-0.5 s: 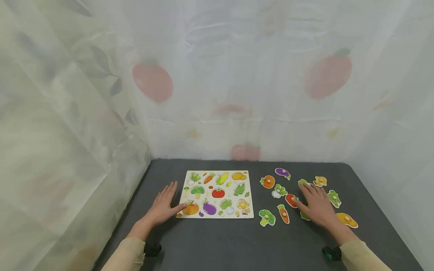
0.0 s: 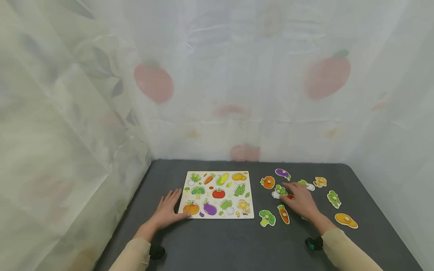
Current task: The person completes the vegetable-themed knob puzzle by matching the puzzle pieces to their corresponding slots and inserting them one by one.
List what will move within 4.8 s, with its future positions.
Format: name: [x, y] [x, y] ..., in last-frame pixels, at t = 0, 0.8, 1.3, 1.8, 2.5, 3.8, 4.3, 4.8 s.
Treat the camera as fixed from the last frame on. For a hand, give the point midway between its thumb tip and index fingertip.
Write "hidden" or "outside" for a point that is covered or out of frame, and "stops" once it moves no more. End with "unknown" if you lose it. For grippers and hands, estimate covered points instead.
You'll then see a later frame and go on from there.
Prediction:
white radish puzzle piece: [279, 191] [279, 192] [279, 191] [279, 191] [279, 192] [230, 178] [211, 180] [199, 180]
right hand: [278, 191] [274, 194] [275, 194] [276, 193] [276, 193] [224, 179] [205, 181] [194, 181]

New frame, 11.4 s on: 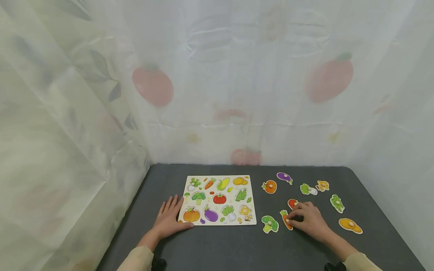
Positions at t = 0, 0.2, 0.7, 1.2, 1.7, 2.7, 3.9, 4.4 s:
orange carrot puzzle piece: [287, 220] [287, 220] [287, 220] [284, 216] [259, 198] [225, 186] [210, 184] [209, 183]
right hand: [283, 223] [283, 223] [283, 223] [280, 219] [255, 201] [220, 187] [205, 186] [204, 185]

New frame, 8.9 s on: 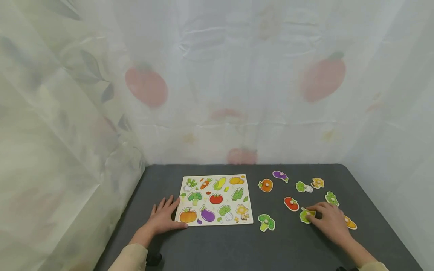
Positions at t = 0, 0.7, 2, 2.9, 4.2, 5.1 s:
yellow corn puzzle piece: [308, 215] [308, 215] [308, 215] [296, 202] [234, 185] [221, 184]
right hand: [302, 215] [305, 217] [306, 218] [294, 204] [228, 184] [217, 184]

